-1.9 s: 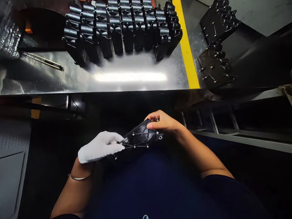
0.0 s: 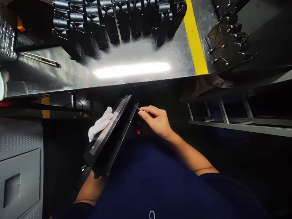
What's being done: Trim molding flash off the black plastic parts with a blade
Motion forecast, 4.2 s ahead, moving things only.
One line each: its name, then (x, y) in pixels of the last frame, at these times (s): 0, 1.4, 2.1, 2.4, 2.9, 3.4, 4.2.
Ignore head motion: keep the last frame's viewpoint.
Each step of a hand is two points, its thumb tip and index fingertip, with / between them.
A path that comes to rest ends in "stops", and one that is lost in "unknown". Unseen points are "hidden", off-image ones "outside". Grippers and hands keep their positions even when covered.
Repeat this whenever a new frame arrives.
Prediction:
black ribbed plastic housing: hidden (112, 115) (86, 114) (81, 125) (53, 132) (78, 115) (107, 116)
slim metal trimming knife: (139, 109) (159, 117) (136, 115) (131, 116) (142, 112) (137, 123) (134, 139)
right hand: (138, 115)/(136, 114) (139, 123)/(139, 108) (140, 117)/(137, 117) (133, 120)/(132, 121) (141, 114)/(141, 117) (135, 126)/(134, 124) (136, 141)/(133, 139)

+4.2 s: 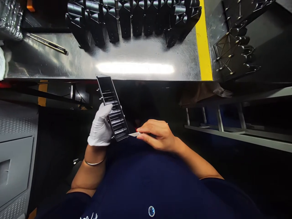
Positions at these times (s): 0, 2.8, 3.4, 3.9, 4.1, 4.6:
black ribbed plastic housing: (113, 108) hidden (122, 151) (128, 139) (130, 137) (132, 131)
slim metal trimming knife: (137, 134) (162, 127) (158, 120) (152, 105) (149, 107) (148, 110)
right hand: (139, 137)/(136, 135) (162, 132)/(160, 128) (157, 124)/(157, 121) (155, 106)/(151, 111) (152, 109)/(148, 112) (152, 111)/(148, 115)

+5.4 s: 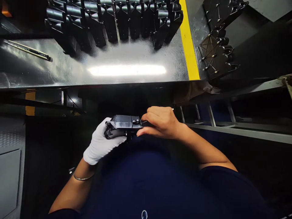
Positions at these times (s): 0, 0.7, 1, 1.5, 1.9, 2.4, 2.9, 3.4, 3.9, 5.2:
black ribbed plastic housing: (124, 125) (126, 127) (122, 125) (123, 129) (128, 137) (124, 132) (123, 139) (124, 138) (124, 138) (120, 127)
slim metal trimming knife: (145, 122) (145, 126) (146, 122) (142, 122) (141, 121) (148, 127) (139, 130) (141, 133) (143, 133) (145, 121)
left hand: (126, 136)/(115, 124) (128, 139)/(123, 125) (127, 134)/(119, 121) (123, 133)/(119, 121) (124, 139)/(124, 129) (125, 138)/(122, 125) (121, 137)/(126, 131) (123, 135)/(126, 135) (122, 136)/(127, 131) (122, 133)/(115, 120)
right hand: (135, 135)/(148, 124) (136, 135)/(149, 127) (140, 128)/(146, 126) (144, 122)/(146, 126) (144, 120)/(146, 124) (145, 134)/(149, 132) (134, 149)/(142, 132) (134, 149)/(146, 133) (136, 147)/(149, 135) (134, 138)/(153, 125)

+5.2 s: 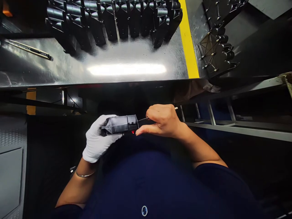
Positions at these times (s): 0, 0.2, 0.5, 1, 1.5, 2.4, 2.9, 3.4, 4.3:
black ribbed plastic housing: (120, 125) (121, 122) (128, 124) (120, 107) (114, 119) (116, 123) (113, 122) (119, 128) (113, 124)
slim metal trimming knife: (146, 119) (146, 119) (144, 125) (142, 115) (139, 107) (139, 103) (135, 115) (138, 110) (140, 133)
left hand: (123, 131)/(116, 117) (122, 129)/(115, 115) (132, 133)/(129, 118) unknown
right hand: (135, 134)/(153, 123) (135, 130)/(152, 122) (133, 136)/(132, 118) (149, 109)/(147, 105) (139, 109)/(132, 111) (140, 106)/(141, 110) (136, 118)/(138, 119) (140, 111)/(139, 116) (131, 150)/(146, 137)

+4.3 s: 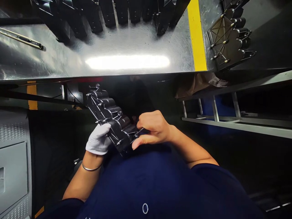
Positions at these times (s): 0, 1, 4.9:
black ribbed plastic housing: (112, 120) (118, 119) (121, 113)
slim metal trimming knife: (140, 130) (144, 124) (133, 122)
left hand: (111, 124)/(110, 122) (117, 116)/(120, 113) (112, 104)/(123, 114)
right hand: (131, 148)/(147, 135) (136, 134)/(147, 128) (133, 123)/(133, 123)

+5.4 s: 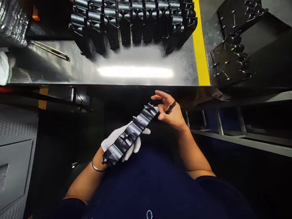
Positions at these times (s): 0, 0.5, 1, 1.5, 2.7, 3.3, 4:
black ribbed plastic housing: (131, 133) (138, 110) (124, 107) (124, 117) (118, 124) (125, 128) (132, 134)
slim metal trimming knife: (170, 108) (182, 111) (155, 122) (162, 120) (140, 137) (144, 124) (153, 128)
left hand: (134, 132)/(145, 129) (105, 110)/(116, 110) (125, 116)/(126, 112) (124, 119)/(126, 113) (123, 134)/(127, 126) (124, 127)/(128, 122) (128, 131)/(132, 127)
right hand: (157, 117)/(154, 93) (164, 115)/(165, 105) (135, 123)/(145, 115) (149, 118)/(147, 120) (132, 153)/(145, 141) (145, 127)/(148, 127) (149, 130)/(158, 132)

